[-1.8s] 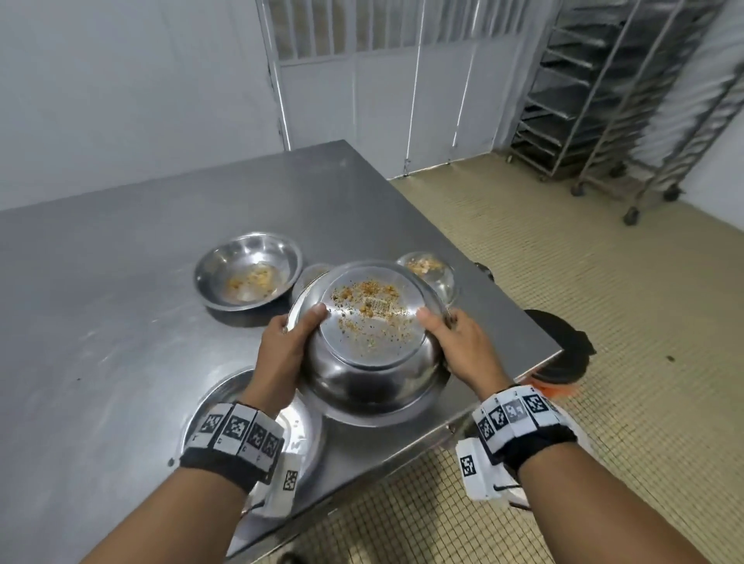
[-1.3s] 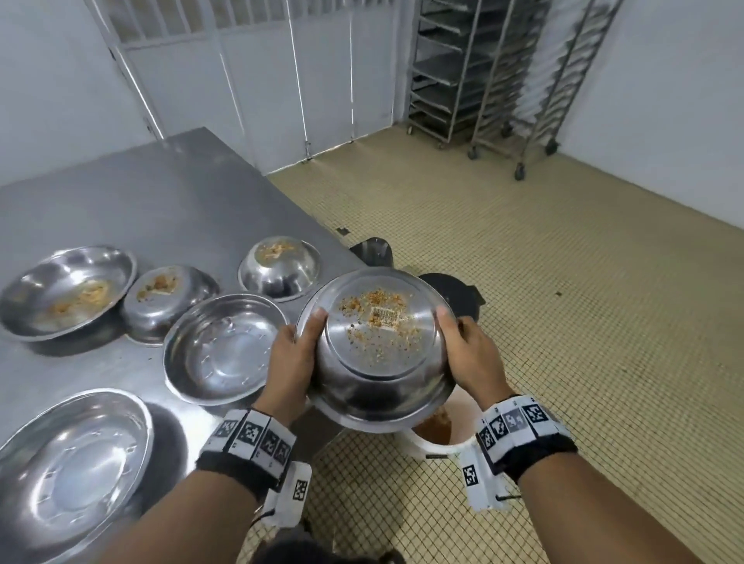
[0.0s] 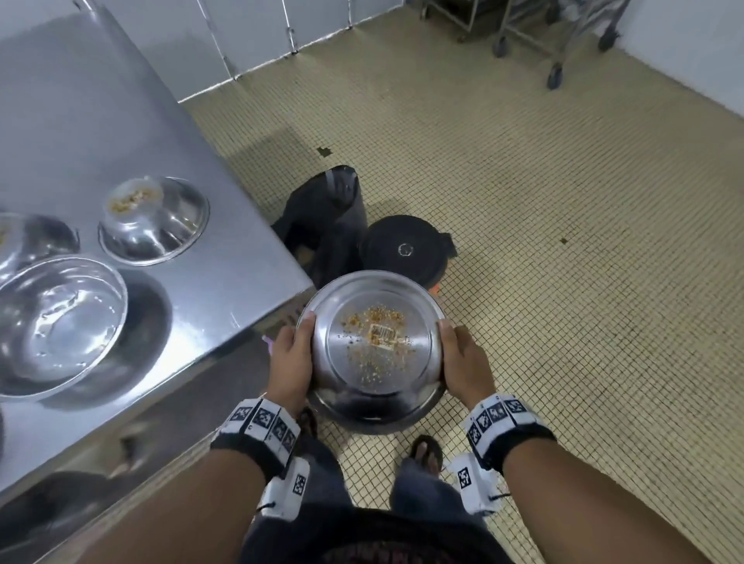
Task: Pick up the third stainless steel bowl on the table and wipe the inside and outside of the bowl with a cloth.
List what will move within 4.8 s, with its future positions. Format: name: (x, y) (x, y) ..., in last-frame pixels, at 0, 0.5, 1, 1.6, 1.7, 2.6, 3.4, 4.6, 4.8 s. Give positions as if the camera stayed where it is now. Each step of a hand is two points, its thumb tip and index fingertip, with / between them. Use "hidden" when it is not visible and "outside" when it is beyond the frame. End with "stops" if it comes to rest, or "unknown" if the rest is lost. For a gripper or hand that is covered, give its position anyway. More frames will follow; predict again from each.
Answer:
stainless steel bowl with barcode sticker: (373, 350) (366, 379) (338, 377) (327, 375) (329, 376) (334, 368) (344, 384) (346, 376) (350, 382)
small grey-brown cloth: hidden (454, 351) (431, 357) (325, 374) (328, 374) (346, 363) (347, 333) (341, 362) (366, 332)
left hand: (311, 309)/(320, 327) (313, 349)/(313, 371) (298, 346)/(283, 369) (288, 351)/(279, 375) (287, 353)/(278, 376) (297, 343)/(289, 365) (325, 356)/(310, 375) (316, 347)/(308, 369) (324, 355)/(317, 376)
right hand: (443, 318)/(439, 346) (440, 341)/(445, 363) (423, 344)/(430, 337) (337, 381)/(335, 372) (341, 380)/(337, 371) (355, 376)/(351, 374) (358, 346)/(351, 337) (353, 374)/(346, 360) (375, 344)/(369, 330)

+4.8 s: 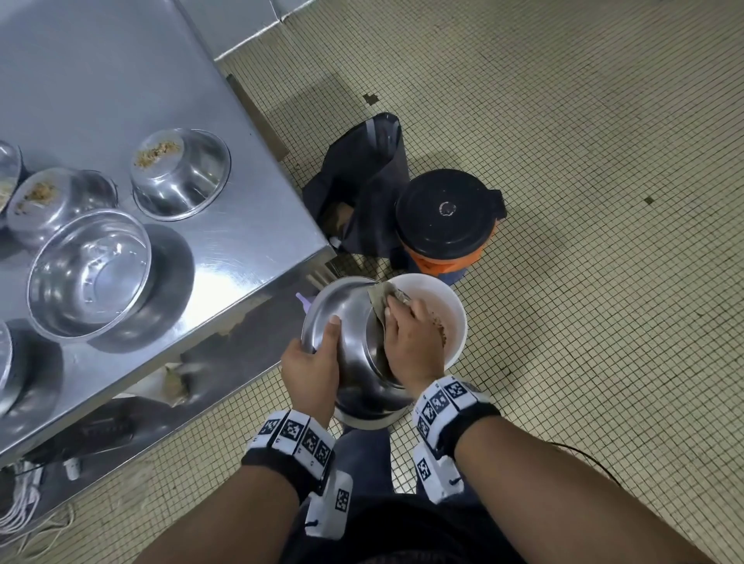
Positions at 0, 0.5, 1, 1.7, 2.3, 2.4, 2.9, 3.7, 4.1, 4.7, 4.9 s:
stainless steel bowl with barcode sticker: (359, 349) (352, 341) (350, 335) (354, 336) (355, 332) (351, 333) (352, 331) (361, 323) (365, 326) (356, 290) (356, 294)
small grey-brown cloth: (381, 298) (383, 312) (405, 325) (384, 308) (365, 323) (387, 316) (394, 323) (415, 269) (404, 262) (397, 278) (423, 268)
left hand: (332, 319)/(327, 340) (324, 307)/(318, 336) (318, 299)/(310, 327) (339, 301)/(316, 320) (339, 299)/(316, 315) (335, 296)/(296, 309) (332, 300)/(308, 311) (347, 297)/(316, 303) (353, 313)/(327, 318) (332, 266)/(304, 282) (332, 269)/(312, 282)
right hand: (389, 312)/(386, 296) (392, 328)/(390, 312) (405, 338)/(404, 327) (392, 316)/(397, 290) (368, 332)/(367, 324) (394, 327)/(393, 322) (400, 336)/(399, 329) (420, 270)/(415, 277) (412, 259)/(408, 273) (406, 292)/(403, 284) (429, 279)/(427, 274)

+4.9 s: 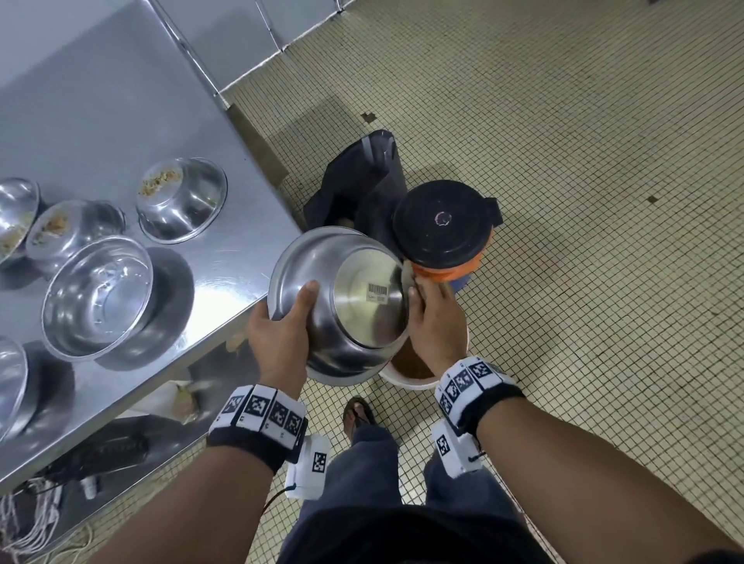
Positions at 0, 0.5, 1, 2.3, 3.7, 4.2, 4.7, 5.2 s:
stainless steel bowl with barcode sticker: (341, 305) (345, 303) (340, 289) (318, 260) (275, 268) (258, 260) (273, 259) (280, 259)
small grey-brown cloth: (408, 277) (413, 265) (380, 289) (335, 177) (290, 147) (274, 158) (304, 151) (309, 157)
left hand: (316, 281)/(298, 295) (321, 279)/(296, 299) (308, 259)/(285, 281) (288, 235)/(260, 259) (241, 233)/(210, 232) (212, 218)/(193, 213) (197, 152)/(198, 206) (217, 148)/(204, 198)
right hand: (414, 287)/(413, 283) (416, 277)/(417, 279) (386, 307)/(388, 303) (345, 190)/(314, 121) (290, 115)/(250, 94) (264, 150)/(277, 144) (288, 142)/(263, 124) (285, 135)/(310, 168)

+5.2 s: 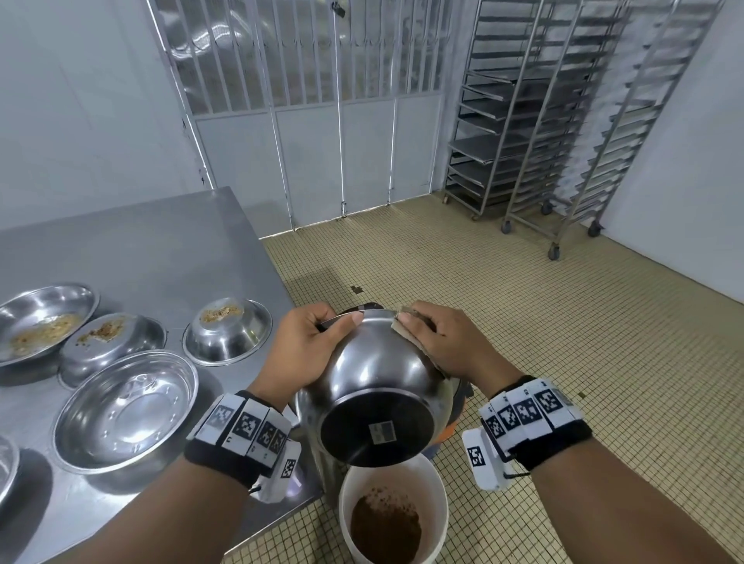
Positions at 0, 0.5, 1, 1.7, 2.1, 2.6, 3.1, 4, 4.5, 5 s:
stainless steel bowl with barcode sticker: (375, 388) (376, 369) (392, 365) (400, 371) (394, 375) (398, 367) (407, 365) (410, 349) (416, 346) (416, 346)
small grey-brown cloth: (410, 328) (435, 320) (449, 275) (421, 312) (426, 326) (450, 324) (463, 317) (476, 317) (472, 305) (473, 304)
left hand: (355, 312)/(329, 338) (341, 291)/(320, 320) (367, 295)/(337, 323) (373, 297)/(342, 326) (370, 300)/(342, 327) (368, 291)/(341, 318) (370, 293)/(345, 323) (373, 273)/(346, 304) (379, 272)/(350, 308) (377, 274)/(355, 303)
right hand: (402, 314)/(406, 334) (427, 302)/(423, 322) (453, 267)/(444, 267) (411, 291)/(426, 277) (416, 304)/(414, 314) (443, 299)/(439, 311) (455, 293)/(449, 304) (470, 288)/(467, 308) (466, 278)/(460, 292) (469, 275)/(467, 294)

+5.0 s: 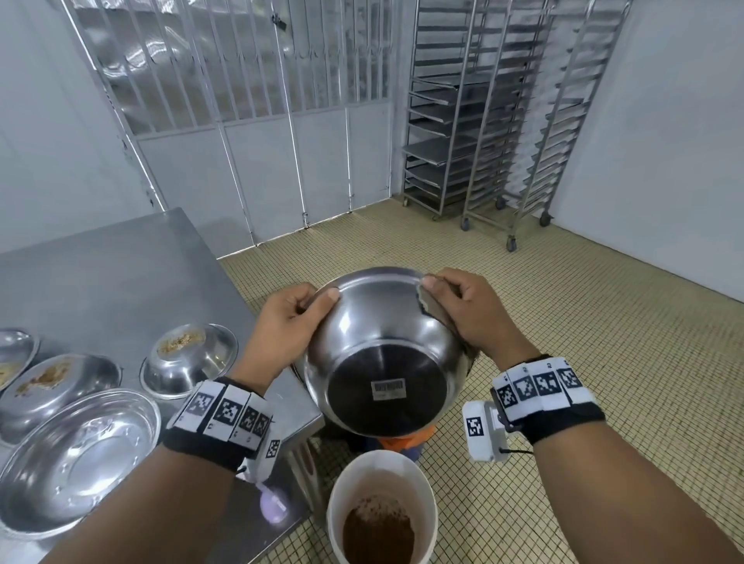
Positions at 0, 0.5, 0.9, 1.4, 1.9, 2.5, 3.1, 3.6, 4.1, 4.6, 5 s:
stainless steel bowl with barcode sticker: (381, 352) (375, 355) (372, 348) (374, 343) (378, 335) (374, 340) (378, 344) (383, 333) (383, 315) (376, 324) (382, 330)
small grey-brown cloth: (431, 305) (421, 309) (428, 308) (438, 303) (448, 301) (435, 299) (424, 294) (443, 292) (459, 292) (444, 294) (433, 283)
left hand: (335, 286)/(317, 316) (344, 285)/(319, 318) (330, 279)/(308, 313) (325, 274)/(304, 312) (318, 273)/(303, 313) (336, 267)/(303, 308) (342, 275)/(308, 312) (338, 265)/(311, 307) (317, 253)/(308, 295) (330, 253)/(311, 287) (341, 258)/(321, 293)
right hand: (424, 277)/(425, 296) (414, 284)/(415, 298) (424, 282)/(423, 300) (431, 277)/(429, 295) (441, 274)/(436, 294) (430, 271)/(426, 290) (415, 269)/(418, 286) (437, 265)/(433, 279) (454, 262)/(446, 279) (436, 263)/(432, 279) (426, 258)/(425, 271)

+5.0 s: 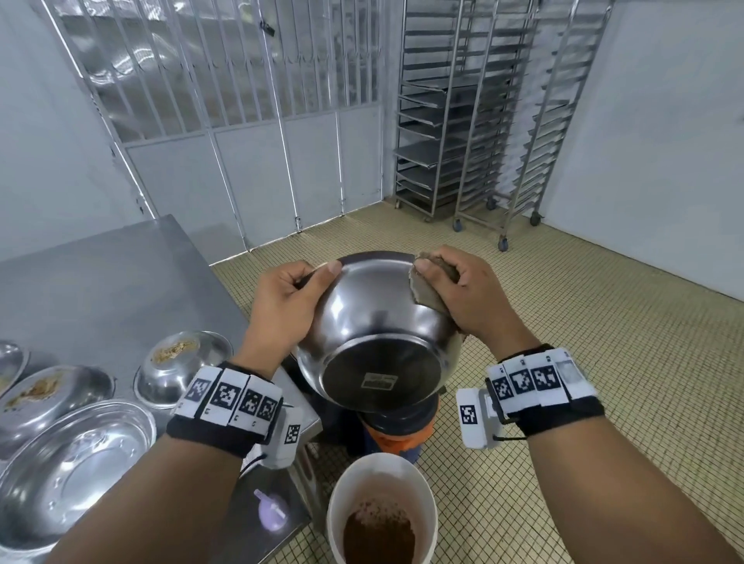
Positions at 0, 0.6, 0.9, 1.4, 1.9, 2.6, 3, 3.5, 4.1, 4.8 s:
small grey-brown cloth: (428, 285) (452, 291) (414, 293) (413, 287) (428, 276) (406, 287) (412, 284) (419, 280) (422, 287) (451, 282)
left hand: (335, 262)/(316, 297) (309, 260)/(300, 303) (363, 273)/(344, 298) (356, 266)/(332, 298) (335, 254)/(314, 290) (358, 266)/(342, 292) (349, 263)/(332, 292) (336, 261)/(318, 293) (345, 260)/(332, 288) (321, 259)/(309, 296)
right hand: (420, 260)/(419, 273) (444, 261)/(435, 276) (401, 268)/(402, 277) (398, 261)/(400, 272) (419, 250)/(417, 267) (390, 262)/(390, 271) (400, 259)/(396, 264) (410, 253)/(405, 260) (413, 261)/(410, 272) (444, 255)/(440, 276)

